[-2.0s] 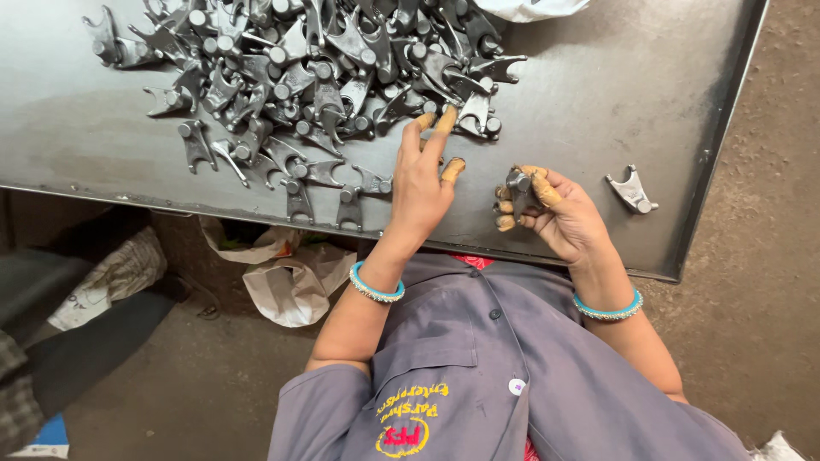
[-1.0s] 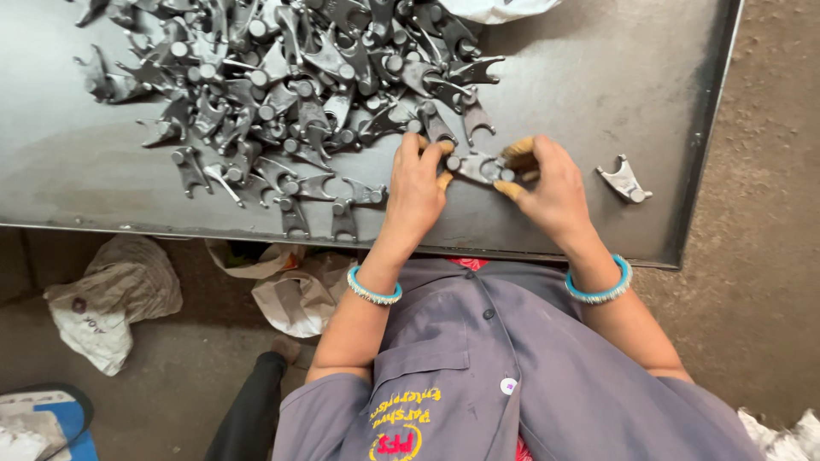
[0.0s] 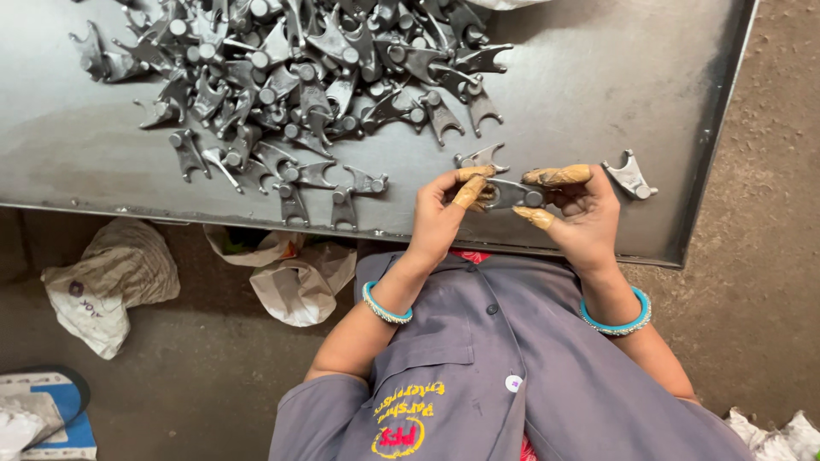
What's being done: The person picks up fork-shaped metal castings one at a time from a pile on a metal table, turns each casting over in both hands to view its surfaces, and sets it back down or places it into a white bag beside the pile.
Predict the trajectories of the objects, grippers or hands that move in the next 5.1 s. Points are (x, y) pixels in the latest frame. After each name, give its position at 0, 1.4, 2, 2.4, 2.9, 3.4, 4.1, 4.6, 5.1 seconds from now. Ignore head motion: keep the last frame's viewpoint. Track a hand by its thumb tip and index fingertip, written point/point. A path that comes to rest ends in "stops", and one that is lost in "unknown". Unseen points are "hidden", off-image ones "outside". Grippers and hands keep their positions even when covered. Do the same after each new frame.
fork-shaped metal casting: (512, 195) (427, 174) (461, 202) (475, 214) hidden hidden hidden hidden hidden
fork-shaped metal casting: (479, 160) (479, 165) (494, 185) (488, 178) (551, 27) hidden hidden hidden hidden
fork-shaped metal casting: (480, 106) (480, 106) (480, 106) (480, 106) (480, 106) (493, 114) (524, 179) hidden hidden
fork-shaped metal casting: (442, 117) (442, 117) (442, 117) (442, 117) (442, 117) (466, 145) (499, 191) (499, 191) (513, 193)
fork-shaped metal casting: hidden hidden hidden hidden hidden (418, 118) (446, 154) (451, 174) (471, 179)
left hand: (480, 184)/(488, 171) (443, 177)/(437, 152) (467, 185)/(469, 180) (472, 190)/(472, 184) (435, 150)/(421, 112) (446, 160)/(440, 119) (476, 202)/(477, 172) (456, 197)/(431, 148) (469, 194)/(462, 168)
right hand: (525, 209)/(551, 178) (480, 179)/(482, 153) (516, 182)/(513, 142) (494, 187)/(504, 156) (552, 53)/(565, 17) (475, 127)/(499, 93) (533, 165)/(521, 150) (496, 160)/(512, 127) (532, 201)/(544, 167)

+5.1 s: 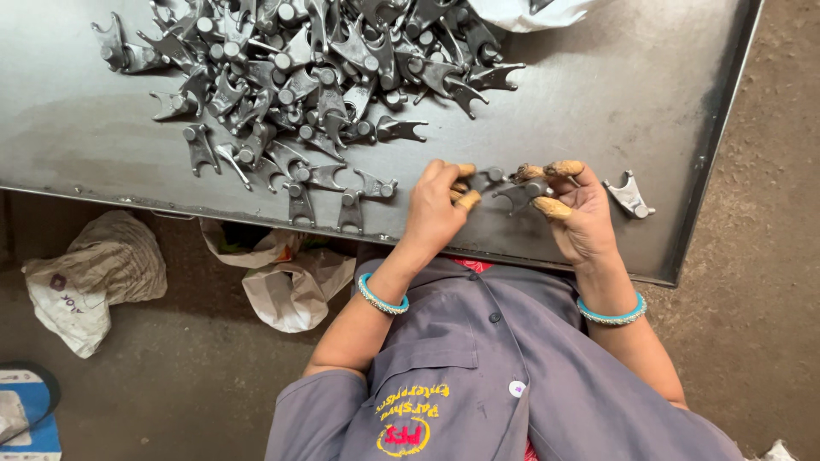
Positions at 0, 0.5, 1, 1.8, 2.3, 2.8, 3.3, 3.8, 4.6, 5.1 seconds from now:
white woven bag: (532, 13) (532, 13) (532, 13) (532, 13) (532, 13) (532, 13) (532, 13) outside outside hidden
fork-shaped metal casting: (523, 195) (510, 197) (515, 216) hidden hidden hidden hidden hidden hidden hidden
fork-shaped metal casting: (482, 179) (494, 187) (494, 187) (504, 193) (513, 199) (534, 204) hidden hidden hidden hidden
left hand: (479, 195)/(474, 169) (484, 204)/(486, 192) (465, 187)/(467, 183) (465, 192)/(467, 163) (480, 193)/(488, 171) (470, 188)/(475, 172) (477, 53)/(462, 22) outside outside outside
right hand: (541, 203)/(554, 170) (537, 193)/(528, 181) (527, 221)/(533, 215) (507, 206)/(528, 181) (535, 198)/(520, 187) (529, 223)/(527, 210) outside outside outside outside

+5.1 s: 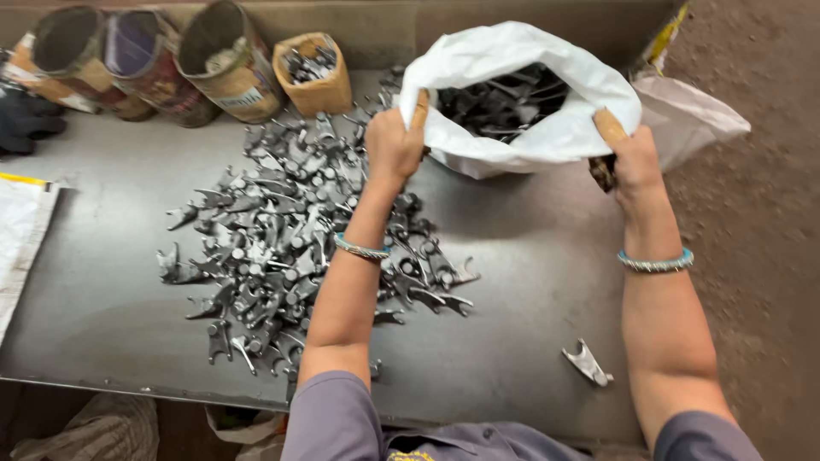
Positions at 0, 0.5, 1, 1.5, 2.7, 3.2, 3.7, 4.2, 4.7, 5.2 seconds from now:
white woven bag: (515, 100) (527, 169) (527, 169) (527, 169) hidden hidden hidden hidden hidden hidden
fork-shaped metal casting: hidden hidden hidden hidden hidden (501, 418) (517, 414) (523, 422) (510, 410) (470, 416)
left hand: (436, 77)/(422, 110) (424, 176)/(400, 194) (387, 332)/(363, 254) (420, 348)/(394, 274) (436, 409)/(394, 370) (456, 371)/(419, 337) (470, 413)/(459, 390) (493, 422)/(491, 404) (485, 409)/(485, 391) (427, 373)/(476, 389)
right hand: (591, 99)/(581, 115) (639, 208)/(625, 218) (450, 321)/(446, 270) (446, 333)/(425, 284) (491, 405)/(477, 393) (505, 440)/(514, 412) (528, 421)/(536, 389) (544, 412)/(535, 388) (540, 413)/(534, 408) (501, 383)/(501, 350)

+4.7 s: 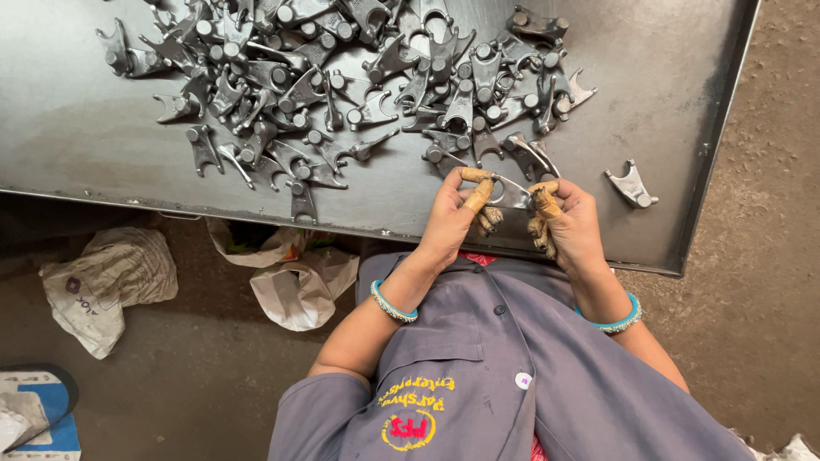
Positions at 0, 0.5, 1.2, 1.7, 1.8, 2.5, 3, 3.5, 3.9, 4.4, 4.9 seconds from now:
fork-shaped metal casting: (511, 192) (473, 199) (491, 207) (491, 215) (492, 216) (483, 218) (486, 216) (487, 216) (486, 217) (494, 219) (495, 214)
fork-shaped metal casting: (523, 154) (517, 142) (548, 198) (556, 201) (556, 201) (499, 222) (497, 221) (498, 219) (497, 220) hidden hidden
fork-shaped metal casting: (542, 156) (542, 156) (542, 156) (542, 156) (542, 156) (549, 153) (555, 188) (560, 189) (560, 189) (510, 216) (497, 224)
fork-shaped metal casting: hidden hidden (543, 105) (543, 105) (543, 105) (543, 105) (543, 105) (543, 105) (543, 105) (543, 105) (553, 139)
left hand: (488, 190)/(489, 176) (434, 161)/(481, 175) (461, 184)/(502, 189) (473, 197)/(503, 195) (476, 197)/(506, 194) (466, 179)/(514, 205) (467, 186)/(514, 193) (466, 188)/(510, 196) (468, 189)/(502, 193) (474, 179)/(520, 185) (489, 193)/(510, 178)
right hand: (539, 192)/(533, 192) (507, 165)/(514, 129) (568, 202)/(572, 167) (585, 209)/(584, 168) (583, 206)/(583, 169) (540, 170)/(555, 143) (578, 197)/(591, 160) (581, 198)/(593, 162) (578, 204)/(588, 164) (526, 202)/(534, 168) (541, 159)/(550, 143)

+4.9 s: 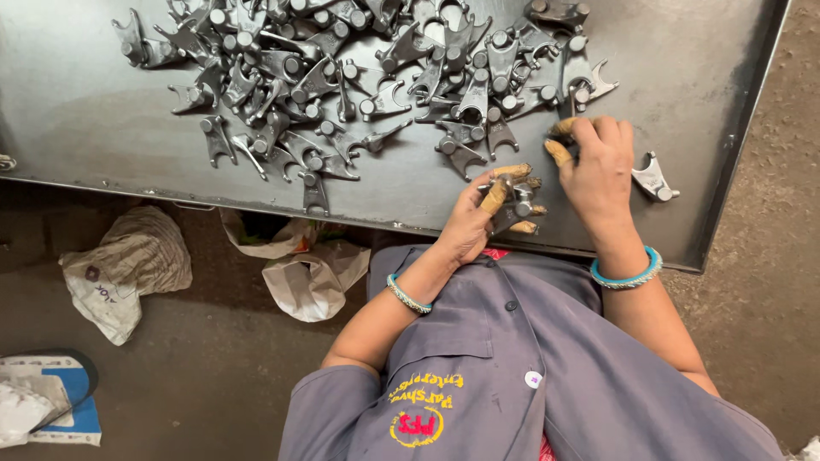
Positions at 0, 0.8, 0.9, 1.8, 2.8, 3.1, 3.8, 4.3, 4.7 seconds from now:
fork-shaped metal casting: (568, 128) (574, 177) (577, 176) (592, 179) (587, 176) (591, 177) (709, 114) stops
fork-shaped metal casting: (594, 86) (594, 86) (594, 86) (594, 86) (594, 86) (594, 86) (601, 83) (587, 162) (596, 161)
left hand: (503, 181)/(523, 167) (474, 171)/(523, 165) (477, 173)/(526, 170) (491, 181)/(526, 180) (503, 190)/(527, 175) stops
right hand: (555, 148)/(564, 132) (567, 198)/(614, 168) (568, 191)/(607, 164) (605, 189)/(609, 177) (618, 180)/(594, 178) (614, 179)/(603, 182) (565, 121)/(598, 86) (582, 178)/(608, 168) (587, 178)/(624, 165)

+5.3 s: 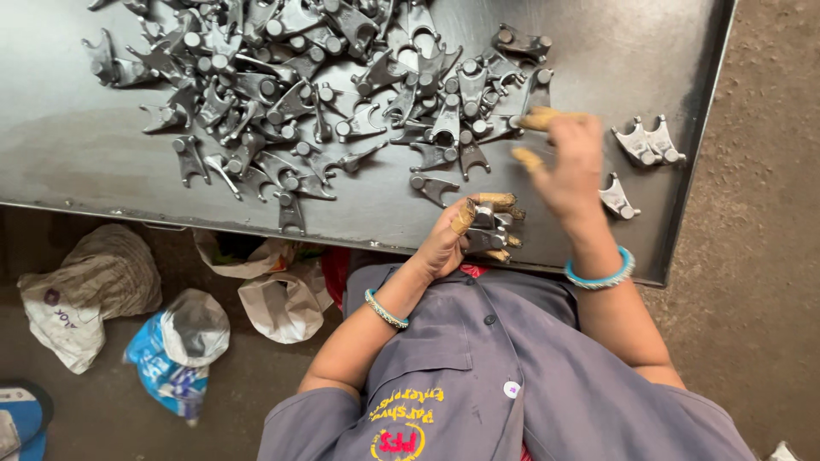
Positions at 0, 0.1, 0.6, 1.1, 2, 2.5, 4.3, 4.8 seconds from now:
fork-shaped metal casting: (488, 228) (489, 227) (484, 233) (487, 231) (479, 237) (475, 241) hidden hidden
fork-shaped metal casting: (502, 127) (504, 124) (530, 171) (548, 185) (490, 215) (489, 219) hidden hidden
fork-shaped metal casting: (538, 92) (538, 92) (538, 92) (538, 92) (539, 113) (525, 184) hidden hidden
dark fork-shaped metal casting: (521, 44) (521, 44) (521, 44) (521, 44) (521, 44) (521, 44) (528, 82) (527, 151)
left hand: (469, 208)/(501, 200) (469, 209)/(500, 199) (465, 211)/(499, 204) (469, 207)/(501, 201) (461, 213)/(502, 205) (454, 220)/(498, 210) unknown
right hand: (518, 154)/(532, 123) (502, 151)/(514, 107) (515, 187)/(557, 158) (566, 183)/(581, 173) (526, 107)/(545, 88) (524, 208)/(552, 174) (519, 95)/(498, 42) (529, 183)/(507, 175)

